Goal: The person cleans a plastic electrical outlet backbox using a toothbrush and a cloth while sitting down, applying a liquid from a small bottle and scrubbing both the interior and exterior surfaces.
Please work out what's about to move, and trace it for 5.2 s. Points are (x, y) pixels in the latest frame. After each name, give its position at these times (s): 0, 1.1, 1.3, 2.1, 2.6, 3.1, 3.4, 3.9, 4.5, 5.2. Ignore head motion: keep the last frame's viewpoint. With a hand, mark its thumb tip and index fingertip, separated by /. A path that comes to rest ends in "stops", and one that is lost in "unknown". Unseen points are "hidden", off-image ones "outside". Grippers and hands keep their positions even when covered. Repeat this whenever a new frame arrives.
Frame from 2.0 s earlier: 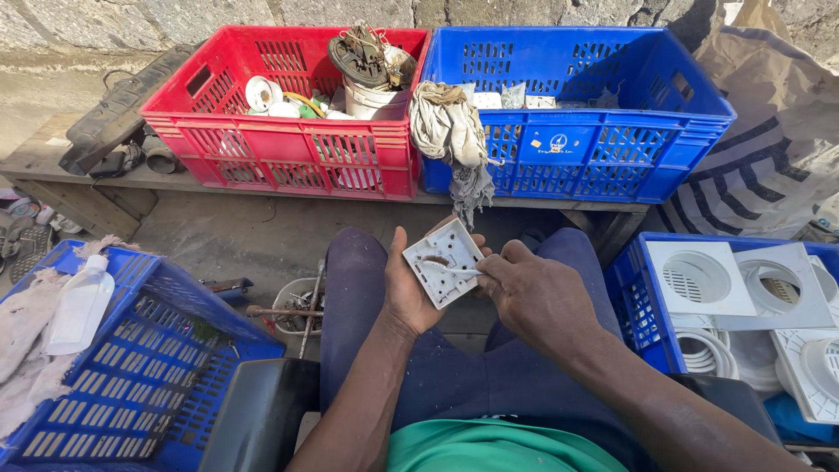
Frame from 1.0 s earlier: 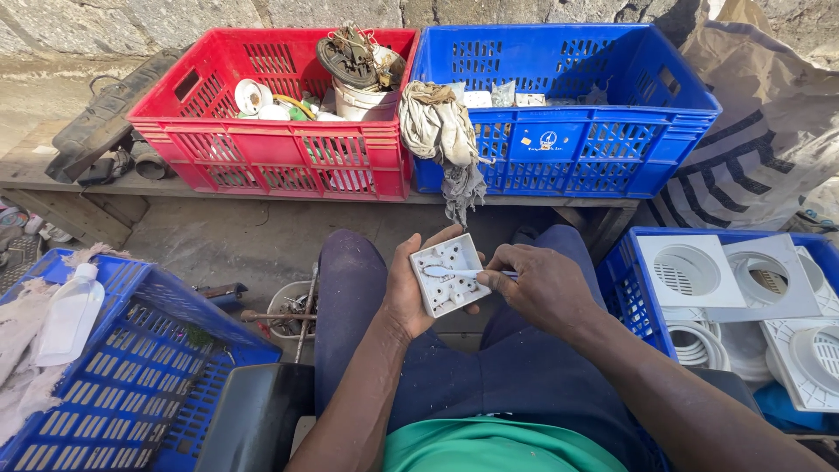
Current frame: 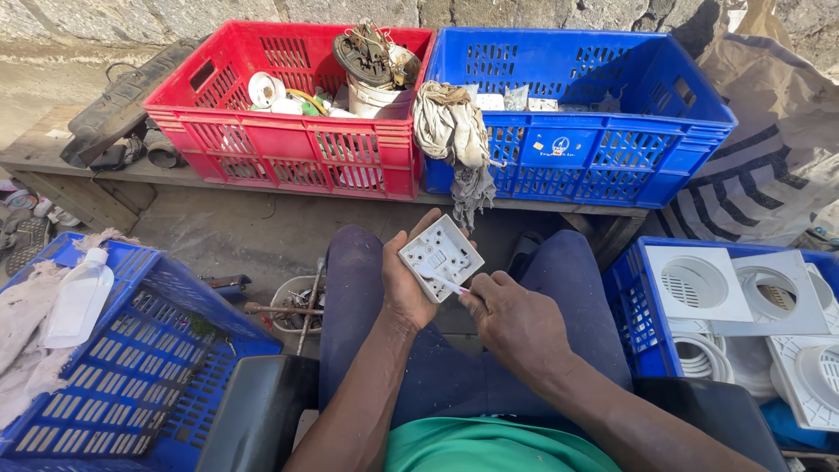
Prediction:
white plastic outlet backbox: (440, 258) (442, 268) (448, 273) (451, 276) (461, 291) (445, 269) (450, 276) (448, 271) (445, 270) (439, 269)
white and pink toothbrush: (454, 286) (491, 273) (486, 268) (502, 280) (497, 269) (479, 273) (477, 266) (485, 266) (476, 269) (461, 294)
left hand: (404, 239)/(437, 217) (404, 236)/(437, 218) (412, 237)/(443, 227) (428, 233)/(451, 230) (430, 236)/(462, 237) (401, 234)/(444, 228) (402, 236)/(440, 229) (409, 234)/(446, 231) (407, 247)/(435, 220) (398, 253)/(422, 225)
right hand: (473, 287)/(484, 295) (513, 270)/(516, 268) (512, 276)/(517, 273) (522, 276)/(526, 281) (517, 264)/(518, 270) (502, 275)/(504, 281) (497, 276)/(501, 282) (506, 268)/(505, 272) (497, 275)/(490, 275) (490, 303)/(483, 303)

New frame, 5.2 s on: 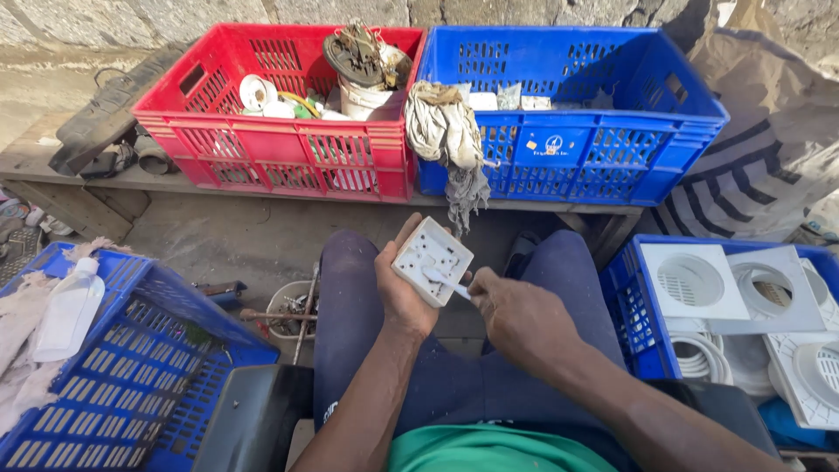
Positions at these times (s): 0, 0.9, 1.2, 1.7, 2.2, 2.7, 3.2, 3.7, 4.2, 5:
white plastic outlet backbox: (433, 261) (416, 245) (422, 250) (417, 246) (466, 267) (456, 295) (461, 301) (454, 276) (443, 266) (439, 267)
white and pink toothbrush: (455, 286) (461, 232) (480, 144) outside (613, 194) (472, 269) (479, 261) (529, 237) (463, 279) (517, 221)
dirty off-white cloth: (448, 139) (448, 139) (443, 138) (469, 96) (541, 310) (529, 343) (535, 344) (541, 347) (528, 357) (536, 337)
left hand: (391, 246)/(414, 218) (371, 231)/(398, 208) (370, 230)/(403, 207) (364, 232)/(403, 201) (401, 238)/(459, 218) (418, 244)/(471, 238) (423, 242)/(477, 235) (396, 249)/(448, 218) (387, 248)/(438, 214) (376, 241)/(432, 206)
right hand: (484, 293)/(478, 294) (488, 234)/(490, 252) (458, 168)/(479, 168) (537, 22)/(535, 33) (557, 202)/(568, 201) (488, 280)/(478, 264) (487, 275)/(489, 261) (506, 291)/(489, 290) (465, 293)/(459, 277) (507, 249)/(511, 277)

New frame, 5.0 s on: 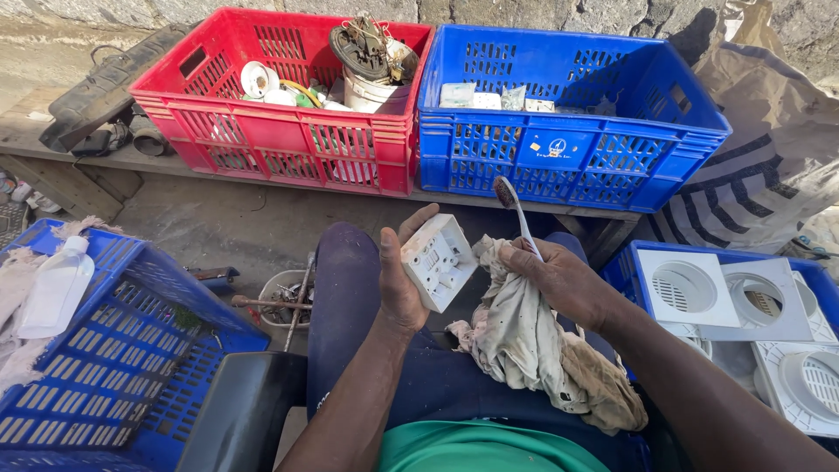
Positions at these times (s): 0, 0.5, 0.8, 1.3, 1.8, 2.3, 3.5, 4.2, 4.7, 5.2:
white plastic outlet backbox: (439, 261) (441, 265) (448, 263) (453, 269) (459, 273) (453, 270) (440, 264) (450, 261) (448, 263) (435, 264)
white and pink toothbrush: (520, 220) (491, 256) (456, 280) (479, 270) (469, 268) (460, 294) (451, 312) (437, 302) (461, 309) (480, 242)
dirty off-white cloth: (532, 338) (525, 353) (526, 358) (536, 354) (541, 356) (531, 360) (523, 374) (521, 368) (542, 371) (508, 352)
left hand: (377, 230)/(436, 199) (390, 233)/(445, 207) (409, 239)/(452, 216) (415, 244)/(463, 224) (419, 247)/(467, 224) (401, 240)/(459, 216) (398, 251)/(443, 210) (392, 237)/(451, 214) (401, 230)/(451, 216) (374, 238)/(441, 210)
right hand: (509, 248)/(510, 276) (481, 275)/(494, 243) (467, 284)/(460, 270) (469, 287)/(455, 275) (481, 291)/(475, 287) (478, 289)/(461, 264) (466, 301)/(453, 279) (457, 300)/(443, 278) (487, 304)/(483, 296) (469, 264)/(459, 253)

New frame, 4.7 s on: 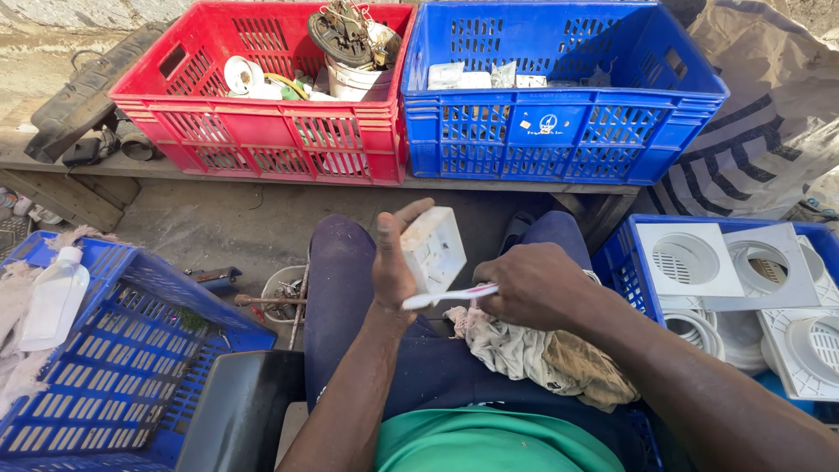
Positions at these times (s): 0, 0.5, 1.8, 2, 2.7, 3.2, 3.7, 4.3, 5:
white and pink toothbrush: (451, 295) (463, 226) (424, 260) (424, 275) (418, 276) (402, 293) (412, 263) (415, 265) (455, 212)
dirty off-white cloth: (535, 351) (498, 335) (509, 345) (509, 346) (509, 352) (504, 356) (505, 352) (506, 348) (501, 334)
left hand: (380, 221)/(434, 202) (355, 231)/(423, 197) (364, 237)/(434, 205) (367, 237)/(441, 207) (368, 234)/(436, 213) (367, 235)/(437, 210) (379, 237)/(444, 215) (387, 235)/(451, 223) (379, 235)/(441, 216)
right hand: (476, 288)/(472, 281) (452, 250)/(443, 239) (441, 264)/(436, 250) (432, 264)/(427, 250) (441, 274)/(434, 257) (432, 273)/(442, 250) (433, 261)/(448, 250) (442, 253)/(450, 247) (447, 236)/(442, 238)

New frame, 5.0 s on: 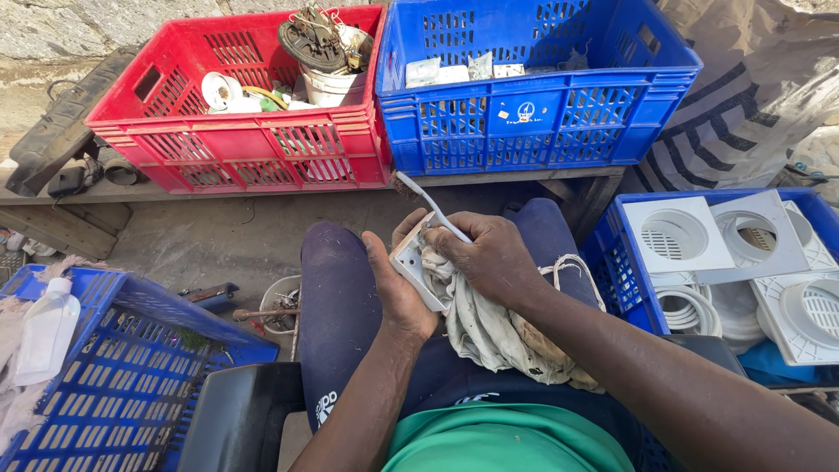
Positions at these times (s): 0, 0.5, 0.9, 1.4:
white plastic outlet backbox: (417, 262) (417, 259) (431, 264) (436, 271)
white and pink toothbrush: (437, 210) (419, 240) (497, 170) (497, 174)
dirty off-white cloth: (492, 328) (503, 332) (510, 314) (516, 317)
right hand: (430, 234)/(426, 236) (433, 255)/(438, 255) (495, 211)/(490, 212) (493, 226)/(487, 225)

